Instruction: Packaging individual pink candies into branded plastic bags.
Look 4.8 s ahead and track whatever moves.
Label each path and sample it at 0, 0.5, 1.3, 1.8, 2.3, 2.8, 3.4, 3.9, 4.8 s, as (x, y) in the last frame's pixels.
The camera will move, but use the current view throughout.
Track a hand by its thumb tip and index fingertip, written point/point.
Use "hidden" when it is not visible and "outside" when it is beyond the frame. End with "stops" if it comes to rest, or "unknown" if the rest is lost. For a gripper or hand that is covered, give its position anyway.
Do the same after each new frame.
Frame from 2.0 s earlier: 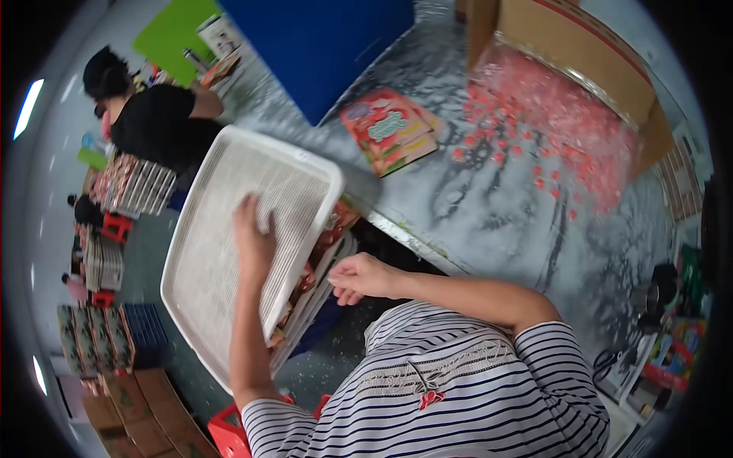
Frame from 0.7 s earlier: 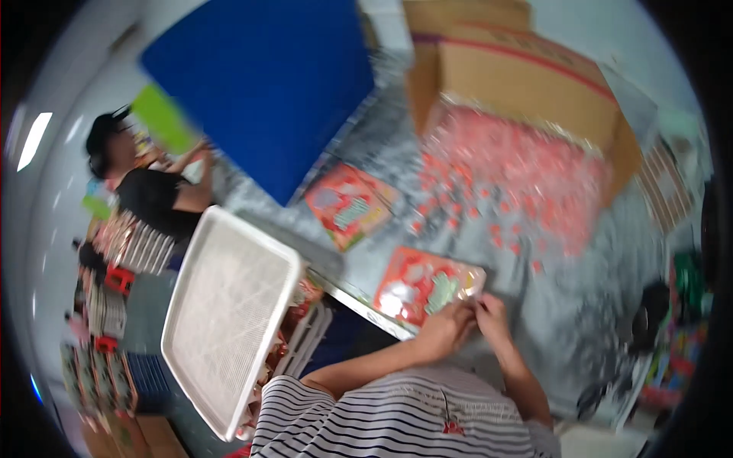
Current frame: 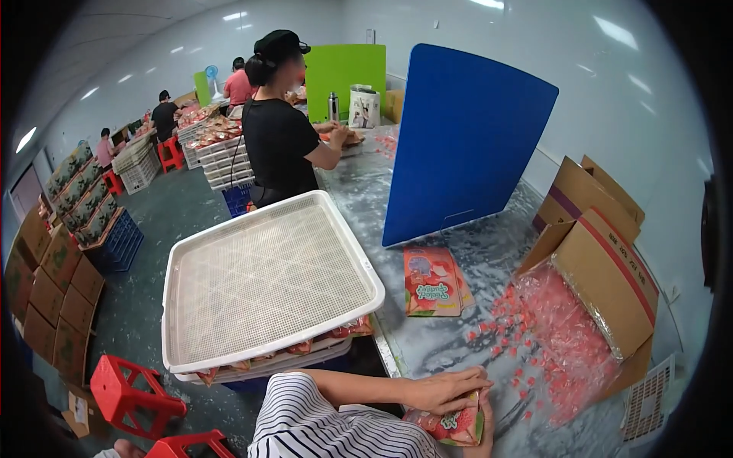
pink branded candy pouch: (451, 419) (452, 414) (444, 400) (465, 380) (452, 372) (434, 390) (440, 388) (435, 389) (430, 384)
handful of wrapped pink candies: hidden hidden hidden hidden hidden hidden (470, 434) (470, 434) (459, 424)
left hand: (470, 405)/(491, 384) (450, 415)/(464, 409) (430, 426)/(439, 421) (444, 395)/(448, 390) (432, 374)/(432, 369) (419, 401)/(423, 396) (414, 383)/(422, 379) (410, 382)/(417, 377) (407, 379)/(406, 374)
right hand: (453, 422)/(464, 404) (453, 423)/(465, 403) (463, 406)/(457, 402) (548, 339)/(556, 335) (496, 369)/(518, 353) (499, 381)/(520, 365) (500, 431)/(508, 419) (488, 433)/(499, 420) (430, 439)/(483, 418)

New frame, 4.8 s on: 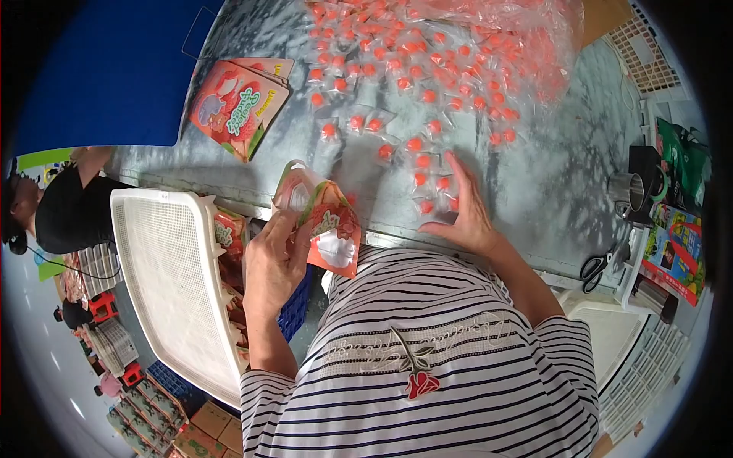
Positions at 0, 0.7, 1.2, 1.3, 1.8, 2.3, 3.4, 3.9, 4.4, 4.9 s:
pink branded candy pouch: (322, 221) (368, 207) (360, 208) (357, 208) (217, 228) (244, 216) (290, 189) (359, 174) (406, 171) (419, 184)
handful of wrapped pink candies: (433, 187) (474, 170) (418, 187) (412, 190) hidden hidden hidden hidden hidden hidden
handful of wrapped pink candies: hidden (360, 136) (360, 136) (360, 136) (360, 136) (351, 137) (397, 168) (481, 136) (462, 127) hidden
left hand: (306, 229)/(299, 226) (383, 234)/(383, 220) (400, 232)/(396, 213) (403, 234)/(401, 215) (196, 246)/(192, 250) (234, 241)/(228, 239) (280, 214)/(275, 200) (356, 198)/(357, 187) (438, 207)/(453, 193) (396, 200)/(402, 187)
right hand: (422, 230)/(452, 156) (449, 171)/(454, 163) (414, 194)/(415, 178) (418, 196)/(417, 183) (384, 180)/(404, 120) (336, 164)/(327, 135) (390, 185)/(386, 142) (459, 134)/(460, 129) (425, 116)/(450, 122) (447, 174)/(444, 161)

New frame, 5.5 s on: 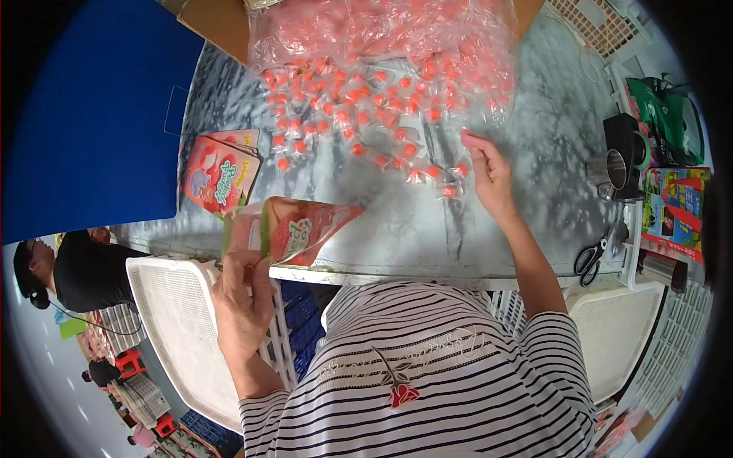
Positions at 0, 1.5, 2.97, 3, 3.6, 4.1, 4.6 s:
pink branded candy pouch: (289, 231) (321, 237) (299, 239) (302, 240) (315, 261) (345, 279) (345, 255)
handful of wrapped pink candies: (426, 172) (457, 185) hidden hidden hidden hidden hidden
left hand: (259, 261)/(257, 264) (318, 264)/(308, 260) (336, 256)/(321, 256) (339, 258)/(324, 258) (328, 278)/(298, 247) (360, 265)/(373, 237) (316, 236)/(338, 227)
right hand: (472, 153)/(467, 137) (437, 186)/(440, 180) (426, 228)/(429, 221) (431, 214)/(435, 209) (396, 259)/(377, 251) (392, 313)/(383, 266) (400, 208)/(409, 178)

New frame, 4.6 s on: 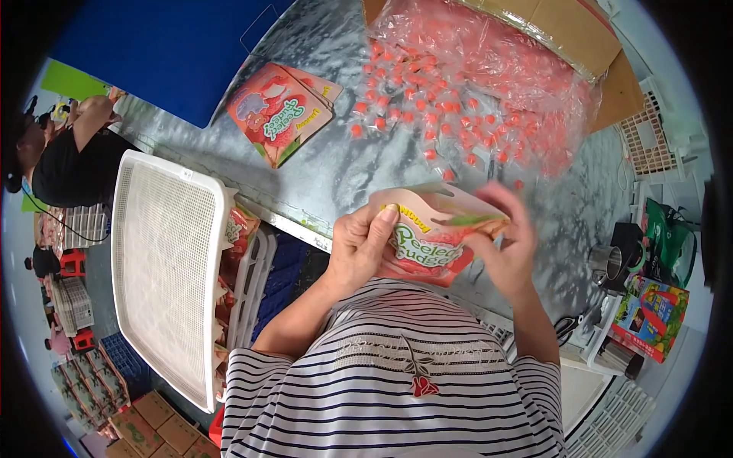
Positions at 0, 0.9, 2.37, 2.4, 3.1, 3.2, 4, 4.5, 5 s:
pink branded candy pouch: (433, 238) (432, 242) (111, 152) (112, 150) (132, 165) stops
pink branded candy pouch: (277, 114) (277, 114) (277, 114) (277, 114) (283, 105) (284, 97) (374, 225) (391, 249) (401, 230)
left hand: (392, 210)/(409, 212) (421, 223)/(422, 217) (132, 177)/(113, 164) (128, 176)/(112, 164) (150, 175)/(135, 162) (155, 171)/(140, 154) (360, 191)/(368, 161) (386, 262)/(391, 246) (392, 271)/(402, 261)
right hand: (474, 219)/(496, 198) (456, 222)/(448, 223) (261, 164)/(257, 160) (281, 159)/(278, 156) (328, 107)/(336, 107) (328, 100)/(333, 102) (409, 216)/(416, 223) (408, 233)/(409, 249) (432, 215)/(428, 213)

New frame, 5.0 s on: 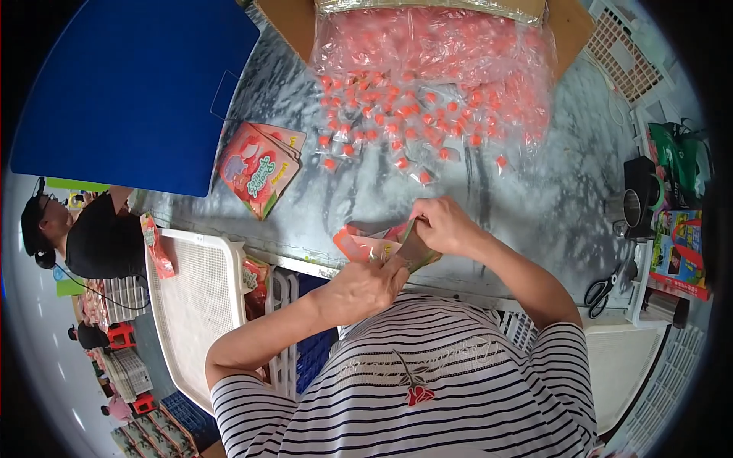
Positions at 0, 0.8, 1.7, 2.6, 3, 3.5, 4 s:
pink branded candy pouch: (387, 246) (363, 265) (354, 268) (354, 269) (350, 268) (360, 259) (386, 251)
handful of wrapped pink candies: hidden (415, 157) (433, 197) (432, 193) (438, 196) (445, 197) (403, 196)
left hand: (389, 286)/(394, 275) (360, 269)/(355, 261) (346, 272)/(342, 260) (348, 272)/(343, 262) (344, 269)/(338, 260) (355, 258)/(353, 244) (401, 257)/(402, 243)
right hand: (419, 222)/(416, 221) (400, 177)/(397, 156) (507, 163)/(492, 155) (406, 201)/(392, 188) (429, 205)/(439, 165) (427, 199)/(429, 191) (401, 185)/(398, 187)

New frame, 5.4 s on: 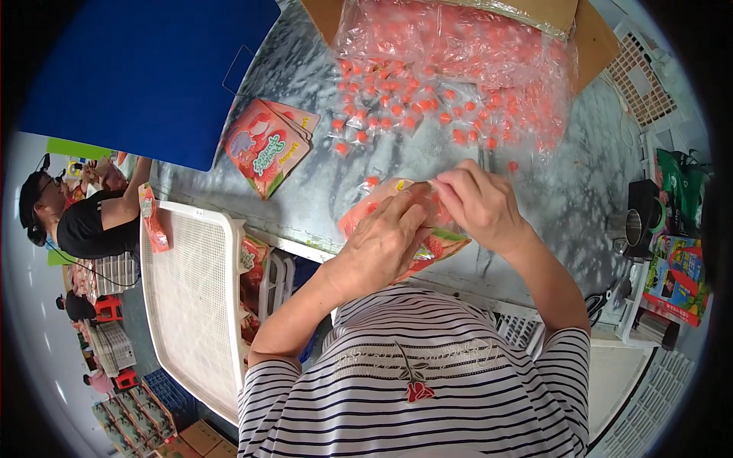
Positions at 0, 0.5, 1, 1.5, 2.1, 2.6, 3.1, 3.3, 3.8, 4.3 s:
pink branded candy pouch: (407, 227) (398, 233) (397, 237) (395, 231) (404, 251) (344, 227) (346, 230) (349, 241) (404, 229) (434, 231)
handful of wrapped pink candies: hidden hidden hidden hidden hidden (469, 135) (457, 190) (456, 192) (488, 194) (445, 164)
left hand: (423, 235)/(424, 216) (430, 242)/(435, 222) (415, 246)/(420, 232) (410, 233)/(413, 223) (378, 250)/(386, 242) (319, 225)/(318, 221) (323, 236)/(321, 230) (328, 241)/(331, 228) (395, 235)/(392, 222) (428, 229)/(427, 219)
right hand: (441, 182)/(447, 180) (429, 188)/(436, 183) (440, 173)/(432, 169) (440, 233)/(421, 197) (430, 258)/(440, 232) (447, 139)/(462, 116) (487, 181)/(493, 157) (461, 189)/(474, 159) (469, 199)/(469, 183) (442, 150)/(432, 144)

